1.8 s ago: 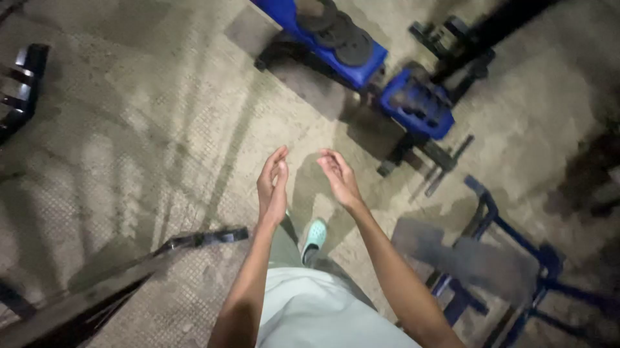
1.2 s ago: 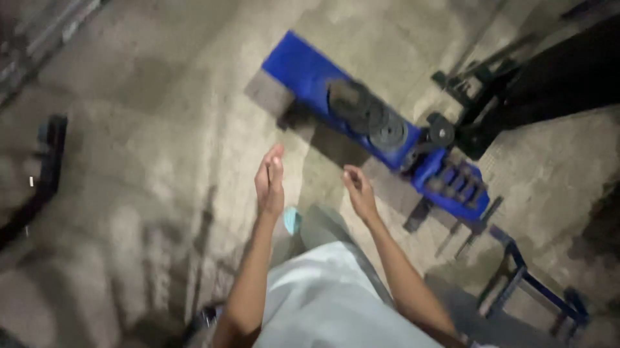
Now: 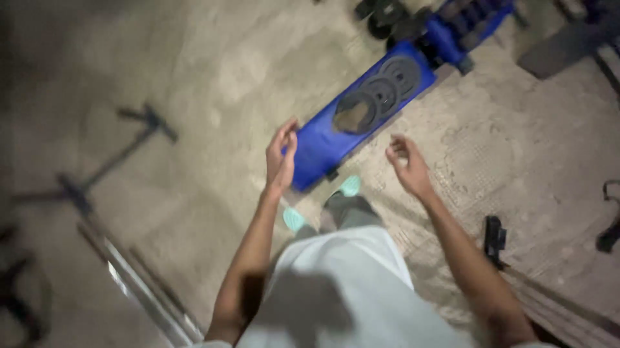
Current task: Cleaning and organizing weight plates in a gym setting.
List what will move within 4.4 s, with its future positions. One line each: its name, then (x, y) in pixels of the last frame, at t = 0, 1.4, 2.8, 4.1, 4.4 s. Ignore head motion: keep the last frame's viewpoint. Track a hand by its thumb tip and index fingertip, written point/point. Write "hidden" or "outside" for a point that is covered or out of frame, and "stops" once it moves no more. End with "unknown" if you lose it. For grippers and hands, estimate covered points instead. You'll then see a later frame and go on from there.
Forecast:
brown cleaning cloth: (351, 116) (366, 115) (380, 103) (371, 121) (362, 105)
left hand: (294, 133)/(295, 120) (381, 68)/(385, 69) (352, 88)/(359, 89) (352, 86)/(359, 92) (359, 84)/(365, 88)
right hand: (388, 152)/(393, 137) (368, 116)/(383, 117) (374, 103)/(385, 101) (370, 119)/(377, 119) (354, 105)/(363, 102)

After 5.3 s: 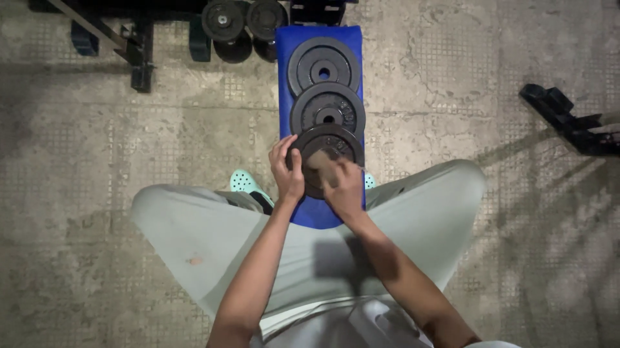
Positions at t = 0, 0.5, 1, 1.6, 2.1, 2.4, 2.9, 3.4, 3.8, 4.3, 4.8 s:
brown cleaning cloth: (323, 163) (323, 125) (352, 148) (315, 123) (301, 186) (356, 167) (322, 142) (343, 178) (366, 158) (366, 161) (372, 127)
black weight plate: (325, 161) (326, 163) (327, 160) (327, 156) (327, 156) (327, 156) (327, 156) (327, 156) (331, 157) (331, 157) (330, 119)
left hand: (297, 148)/(295, 137) (293, 139)/(293, 137) (301, 149)/(291, 153) (280, 130)/(281, 140) (271, 128)/(282, 135) (294, 127)/(294, 132) (275, 124)/(285, 119) (274, 122)/(285, 121) (304, 152)/(296, 154) (303, 151)/(295, 150) (292, 120)/(286, 105)
right hand: (325, 178)/(331, 162) (322, 135)/(330, 122) (349, 142)/(365, 132) (320, 137)/(320, 121) (307, 197)/(298, 184) (355, 182)/(359, 166) (320, 156)/(325, 140) (347, 191)/(349, 174) (359, 153)/(362, 148) (357, 163)/(364, 152) (365, 126)/(373, 105)

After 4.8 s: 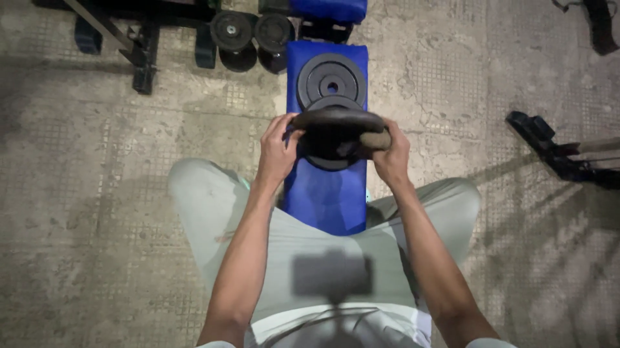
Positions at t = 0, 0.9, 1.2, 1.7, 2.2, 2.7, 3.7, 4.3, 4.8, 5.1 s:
brown cleaning cloth: (375, 140) (356, 206) (369, 188) (355, 171) (377, 140) (313, 138) (335, 146) (326, 145) (288, 157) (293, 180)
black weight plate: (338, 130) (329, 162) (327, 166) (322, 162) (325, 159) (323, 162) stops
left hand: (300, 128)/(295, 114) (297, 157)/(301, 149) (301, 161)/(298, 144) (292, 165)/(285, 146) (298, 156)/(290, 145) (281, 138)/(283, 140) (287, 138)/(289, 147) (280, 135)/(288, 140) (267, 133)/(281, 139) (278, 139)/(287, 147)
right hand: (368, 139)/(376, 119) (360, 192)/(361, 178) (362, 169)/(354, 170) (345, 169)/(353, 164) (362, 142)/(384, 134) (316, 154)/(320, 140) (338, 156)/(343, 141) (328, 155)/(335, 143) (283, 175)/(285, 159) (286, 189)/(287, 177)

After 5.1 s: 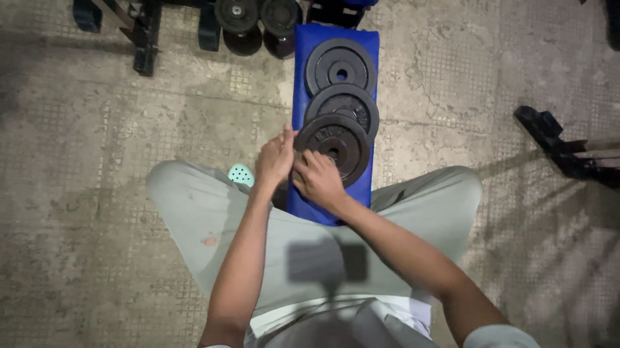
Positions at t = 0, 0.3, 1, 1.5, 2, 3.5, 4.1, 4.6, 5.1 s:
brown cleaning cloth: (301, 168) (303, 117) (350, 171) (294, 171) (335, 186) (364, 133) (331, 82) (330, 67) (344, 70)
left hand: (288, 125)/(295, 134) (283, 124)/(281, 122) (299, 136)/(298, 125) (293, 126)/(292, 128) (295, 130)/(294, 126) (296, 128)/(295, 128) (303, 132)/(296, 126) stops
right hand: (294, 178)/(295, 165) (298, 128)/(298, 111) (359, 168)/(371, 162) (293, 185)/(291, 172) (353, 199)/(342, 185) (364, 139)/(370, 127) (337, 93)/(339, 72) (337, 81)/(344, 57) (370, 135)/(374, 134)

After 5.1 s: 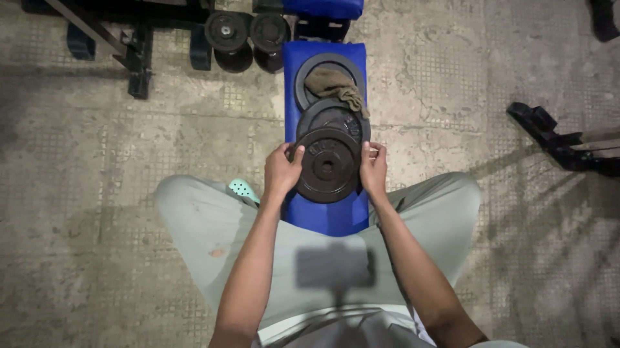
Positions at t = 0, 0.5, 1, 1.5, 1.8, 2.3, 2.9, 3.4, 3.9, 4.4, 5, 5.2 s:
brown cleaning cloth: (333, 86) (333, 86) (333, 86) (333, 86) (333, 86) (333, 86) (358, 75) (333, 102) (308, 125) (351, 142) (329, 109) (313, 116)
black weight plate: (326, 165) (328, 170) (328, 180) (329, 197) (330, 203) stops
left hand: (302, 147)/(293, 144) (303, 155)/(290, 162) (301, 173)/(288, 183) (301, 193)/(289, 202) (300, 203)/(288, 212) (287, 129)/(284, 132) (300, 122)/(297, 121) (299, 119)/(300, 116) (291, 115)/(299, 121) (303, 125)/(300, 116) (298, 116)/(297, 116) (295, 115)/(295, 117)
right hand: (366, 146)/(370, 144) (365, 154)/(364, 165) (360, 158)/(365, 173) (358, 174)/(372, 188) (358, 181)/(370, 190) (376, 120)/(382, 113) (368, 74)/(373, 76) (323, 118)/(336, 94) (309, 148)/(305, 129) (348, 152)/(353, 135) (321, 119)/(322, 103) (310, 136)/(305, 123)

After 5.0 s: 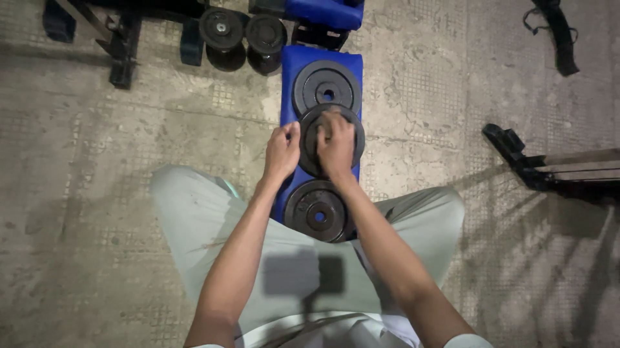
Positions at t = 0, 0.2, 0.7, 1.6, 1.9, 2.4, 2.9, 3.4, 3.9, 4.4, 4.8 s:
brown cleaning cloth: (330, 120) (313, 125) (313, 122) (332, 134) (363, 121) (360, 145) (329, 119) (319, 156) (370, 137) (352, 153) (372, 136)
left hand: (298, 124)/(295, 123) (295, 122)/(293, 124) (295, 124)/(293, 124) (331, 137)/(323, 107) (363, 132)/(370, 112) (349, 163)/(365, 151) (324, 101)/(335, 83) (317, 167)/(317, 145) (365, 150)/(375, 124) (349, 175)/(364, 151) (363, 146)/(380, 131)
right hand: (321, 129)/(324, 113) (309, 145)/(305, 131) (310, 142)/(307, 126) (360, 137)/(357, 132) (359, 133)/(352, 137) (357, 133)/(349, 130) (361, 124)/(347, 131) (363, 123)/(353, 136) (373, 121)/(352, 133) (375, 122)/(349, 131) (378, 122)/(352, 130)

